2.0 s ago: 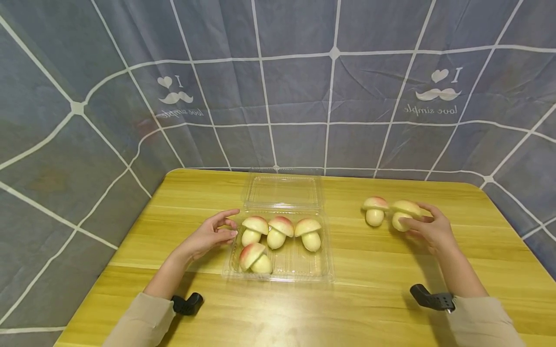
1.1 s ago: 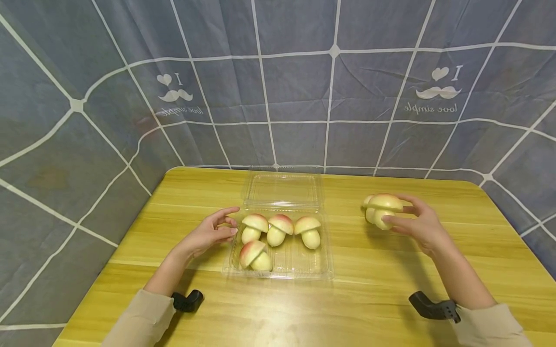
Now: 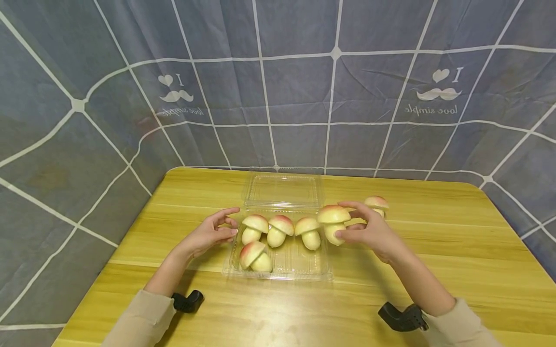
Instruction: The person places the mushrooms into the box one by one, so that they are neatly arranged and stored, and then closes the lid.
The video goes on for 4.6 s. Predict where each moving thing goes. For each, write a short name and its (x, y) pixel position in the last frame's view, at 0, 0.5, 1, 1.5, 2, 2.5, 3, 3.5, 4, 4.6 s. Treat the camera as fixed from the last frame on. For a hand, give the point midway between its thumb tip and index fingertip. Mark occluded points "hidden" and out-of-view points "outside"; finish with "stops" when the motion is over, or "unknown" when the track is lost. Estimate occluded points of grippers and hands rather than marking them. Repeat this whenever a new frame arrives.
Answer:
toy mushroom with red-tinged cap: (334, 224) (312, 235) (301, 243) (291, 248) (282, 252) (281, 255) stops
right hand: (336, 219) (313, 231) (299, 240) (289, 245) (280, 250) (281, 254) (281, 257) (281, 256) (284, 252) (301, 238)

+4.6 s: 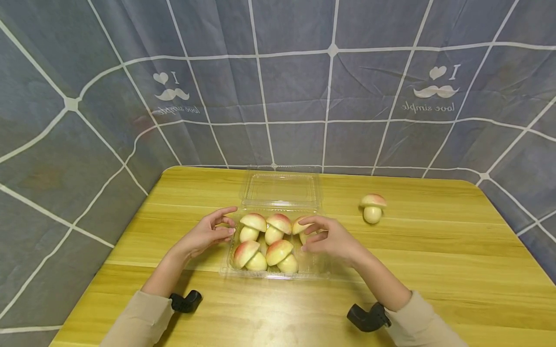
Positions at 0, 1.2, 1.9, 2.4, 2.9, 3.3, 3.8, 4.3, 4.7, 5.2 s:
right hand: (298, 237) (343, 217) (358, 211) (366, 210) (376, 209) (379, 209) (380, 208) (375, 206) (373, 205) (370, 206)

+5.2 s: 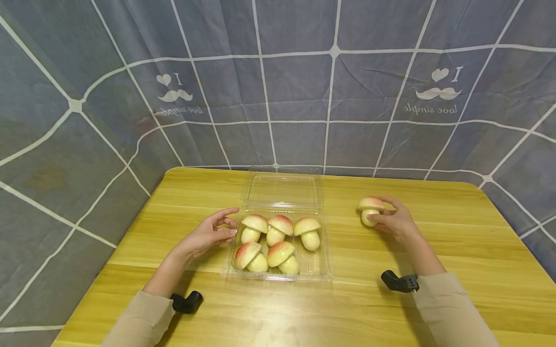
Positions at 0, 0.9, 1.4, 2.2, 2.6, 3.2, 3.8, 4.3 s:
toy mushroom with red-tinged cap: (370, 211) (354, 215) (338, 224) (318, 238) (311, 255) stops
right hand: (372, 207) (355, 211) (339, 220) (317, 236) (313, 243) (305, 252) stops

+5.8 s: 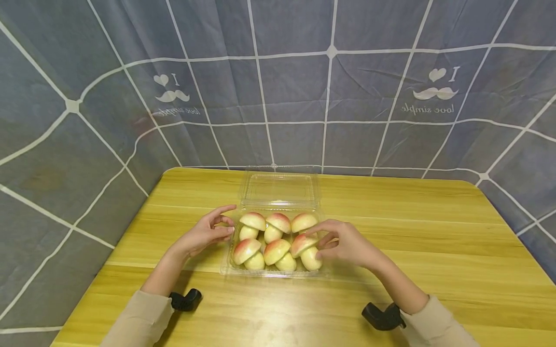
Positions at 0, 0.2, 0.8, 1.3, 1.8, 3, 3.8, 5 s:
clear plastic box with hinged lid: (278, 227) (278, 227) (278, 227) (278, 227) (278, 227) (278, 215) (276, 216) (274, 227)
left hand: (231, 218) (229, 216) (222, 201) (231, 190) (237, 189) (232, 178) (226, 163) (210, 177)
right hand: (309, 246) (317, 232) (336, 198) (322, 190) (318, 191) (321, 173) (326, 154) (333, 188)

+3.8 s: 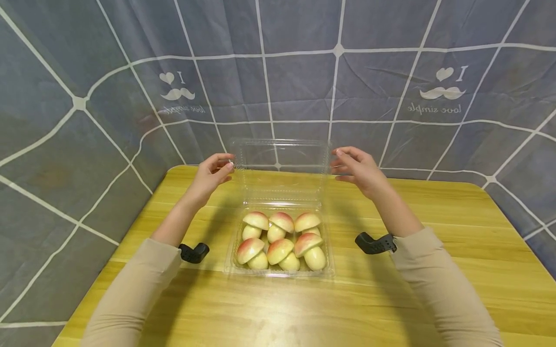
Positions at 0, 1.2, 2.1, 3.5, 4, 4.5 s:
clear plastic box with hinged lid: (281, 215) (280, 226) (280, 237) (281, 239) (282, 240) hidden
left hand: (230, 161) (215, 176) (222, 245) (229, 251) (229, 251) unknown
right hand: (331, 154) (338, 187) (336, 260) (327, 280) (329, 283) unknown

